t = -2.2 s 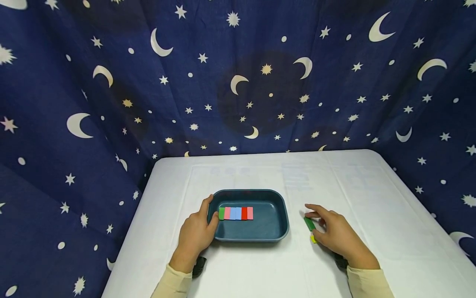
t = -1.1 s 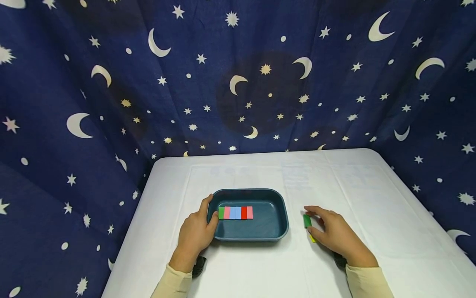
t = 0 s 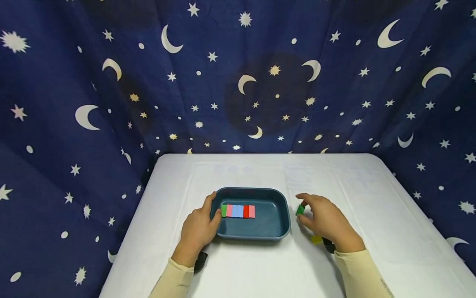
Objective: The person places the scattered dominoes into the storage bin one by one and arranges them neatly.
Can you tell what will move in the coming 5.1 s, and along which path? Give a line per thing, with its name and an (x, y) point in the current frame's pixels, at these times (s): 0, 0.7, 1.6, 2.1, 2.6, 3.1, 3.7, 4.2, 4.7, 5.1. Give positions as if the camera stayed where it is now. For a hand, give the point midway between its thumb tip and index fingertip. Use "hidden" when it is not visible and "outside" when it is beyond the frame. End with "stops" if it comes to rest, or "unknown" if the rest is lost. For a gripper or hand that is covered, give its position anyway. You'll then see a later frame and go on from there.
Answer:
green domino: (300, 210) (268, 191) (254, 206) (257, 211) stops
right hand: (306, 207) (273, 189) (258, 205) (262, 207) (262, 208) (259, 209) (262, 203) (279, 203) (305, 208) (317, 219)

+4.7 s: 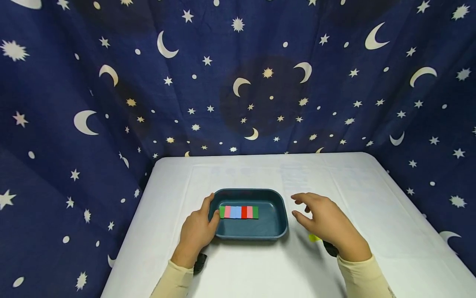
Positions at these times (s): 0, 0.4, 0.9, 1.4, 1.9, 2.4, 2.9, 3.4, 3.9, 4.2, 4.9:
yellow domino: (315, 238) (315, 238) (315, 238) (315, 238) (315, 238) (315, 238) (317, 236) (317, 236) (317, 236) (317, 236) (304, 216)
right hand: (301, 206) (312, 217) (321, 231) (322, 237) (324, 237) (326, 236) (324, 237) (324, 237) (324, 237) (324, 237) (310, 214)

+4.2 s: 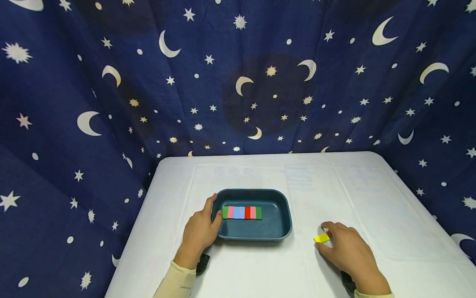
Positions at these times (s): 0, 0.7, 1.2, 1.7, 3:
yellow domino: (322, 238) (308, 218) (280, 197) (258, 195) (264, 212)
right hand: (329, 239) (315, 215) (288, 196) (266, 195) (271, 209)

